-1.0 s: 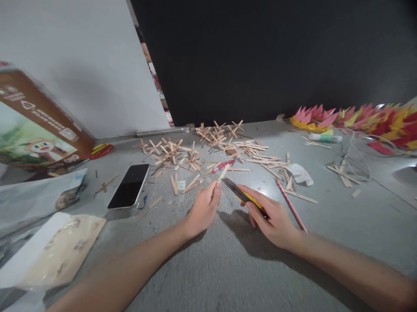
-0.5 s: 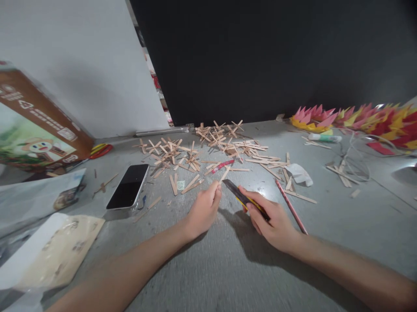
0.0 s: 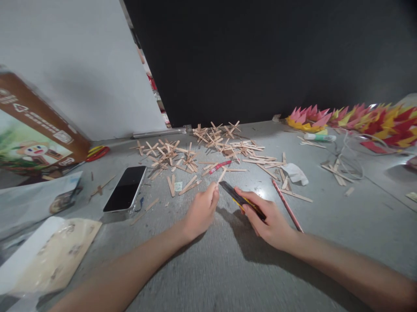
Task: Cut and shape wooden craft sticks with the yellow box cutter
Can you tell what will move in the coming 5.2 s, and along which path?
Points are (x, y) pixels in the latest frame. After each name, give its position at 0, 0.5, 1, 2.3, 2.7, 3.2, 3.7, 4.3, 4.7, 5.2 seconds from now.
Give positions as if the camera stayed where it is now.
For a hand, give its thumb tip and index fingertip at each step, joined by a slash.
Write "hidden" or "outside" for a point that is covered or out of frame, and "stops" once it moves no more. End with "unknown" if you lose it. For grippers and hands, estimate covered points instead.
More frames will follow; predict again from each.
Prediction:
yellow and black box cutter: (242, 199) (243, 197) (242, 198) (254, 198) (246, 192) (245, 195) (240, 204) stops
wooden craft stick: (220, 178) (218, 177) (220, 177) (222, 191) (222, 199) (210, 184) (215, 184) stops
left hand: (217, 189)/(215, 201) (217, 186)/(215, 199) (218, 185)/(215, 199) (217, 191)/(207, 204) (229, 198)/(218, 209) (217, 179)/(218, 186) (223, 186)/(218, 177) stops
right hand: (245, 207)/(235, 193) (247, 202)/(237, 188) (245, 203)/(236, 189) (250, 202)/(243, 188) (235, 201)/(246, 210) (243, 205)/(241, 186) (244, 212)/(232, 193) stops

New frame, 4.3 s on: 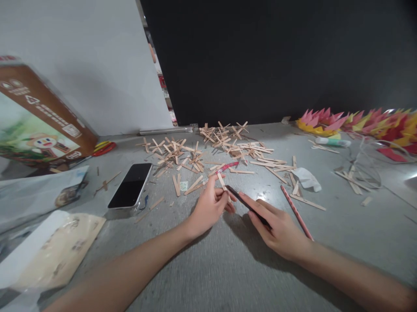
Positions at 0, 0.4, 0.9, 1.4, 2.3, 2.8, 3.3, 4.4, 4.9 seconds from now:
right hand: (253, 216)/(241, 195) (254, 217)/(240, 195) (253, 218)/(239, 196) (254, 218)/(239, 195) (254, 223)/(240, 200) (256, 223)/(242, 199) (255, 222)/(243, 199) (251, 222)/(241, 201) (250, 221)/(240, 210)

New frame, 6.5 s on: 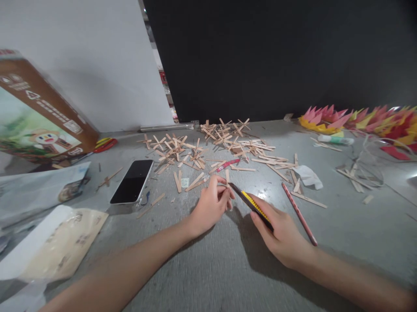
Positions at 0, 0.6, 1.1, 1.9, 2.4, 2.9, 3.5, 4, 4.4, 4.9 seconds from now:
yellow and black box cutter: (251, 205) (253, 202) (255, 199) (260, 194) (235, 198) (237, 199) (236, 190) (248, 183) (253, 181) (250, 186)
left hand: (231, 188)/(226, 188) (231, 184)/(224, 187) (231, 184)/(224, 188) (236, 188)/(226, 189) (235, 202)/(229, 191) (236, 201)/(231, 193) (237, 192)/(228, 188) (232, 184)/(225, 180) (237, 190)/(235, 197) (228, 178)/(225, 186)
right hand: (254, 216)/(243, 196) (254, 210)/(243, 194) (257, 207)/(244, 191) (257, 199)/(253, 193) (241, 191)/(228, 187) (242, 193)/(233, 193) (242, 191)/(233, 188) (240, 185)/(244, 188) (241, 181)/(245, 187) (238, 185)/(248, 194)

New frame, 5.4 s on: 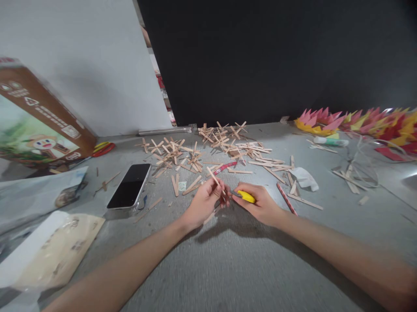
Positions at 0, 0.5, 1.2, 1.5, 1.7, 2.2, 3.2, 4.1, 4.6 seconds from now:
yellow and black box cutter: (245, 196) (243, 188) (240, 190) (240, 190) (239, 192) (238, 193) (237, 191) (235, 193) (241, 186)
left hand: (226, 184)/(223, 191) (223, 179)/(224, 190) (219, 179)/(222, 191) (218, 181)/(221, 190) (216, 184)/(218, 193) (217, 186)/(216, 195) (218, 179)/(217, 192) stops
right hand: (234, 199)/(238, 204) (239, 191)/(240, 183) (242, 196)/(232, 180) (242, 197)/(232, 180) (242, 198)/(231, 181) (237, 198)/(229, 187) (236, 192)/(228, 185) (240, 201)/(227, 185) (242, 192)/(234, 179)

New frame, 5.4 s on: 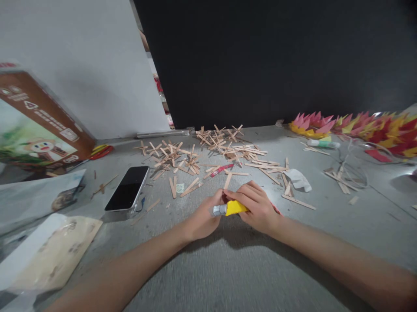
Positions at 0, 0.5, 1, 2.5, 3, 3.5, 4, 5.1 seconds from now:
yellow and black box cutter: (234, 207) (236, 198) (233, 195) (237, 201) (233, 197) (238, 194) (234, 194) (230, 199)
wooden craft stick: (227, 184) (227, 184) (229, 183) (226, 184) (228, 183) (225, 180) (209, 175) (212, 176)
left hand: (228, 205)/(226, 208) (229, 201)/(226, 216) (228, 200)/(226, 212) (224, 205)/(227, 211) (227, 203)/(226, 215) (226, 197)/(226, 202) (211, 184)/(211, 193) (211, 188)/(212, 196)
right hand: (239, 201)/(223, 194) (235, 198)/(228, 195) (232, 198)/(227, 193) (234, 201)/(225, 197) (233, 200)/(225, 192) (232, 196)/(231, 192) (233, 201)/(226, 185) (230, 204)/(223, 189)

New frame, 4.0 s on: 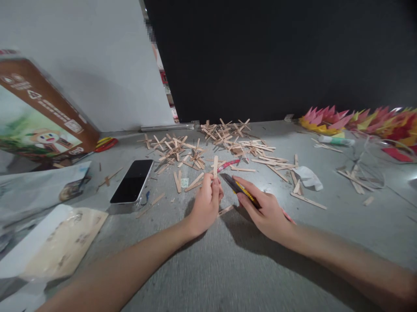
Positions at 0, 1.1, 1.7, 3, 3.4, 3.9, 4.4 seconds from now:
yellow and black box cutter: (241, 191) (237, 195) (241, 208) (250, 178) (244, 189) stops
wooden craft stick: (216, 170) (218, 172) (217, 171) (226, 176) (220, 172) stops
left hand: (218, 179)/(217, 189) (217, 183)/(218, 192) (217, 184)/(217, 191) (229, 186)/(227, 200) (222, 181)/(223, 193) (221, 183)/(223, 192) (220, 184)/(222, 193)
right hand: (241, 197)/(233, 181) (238, 200)/(230, 185) (235, 196)/(224, 189) (247, 183)/(245, 171) (245, 193)/(236, 181) stops

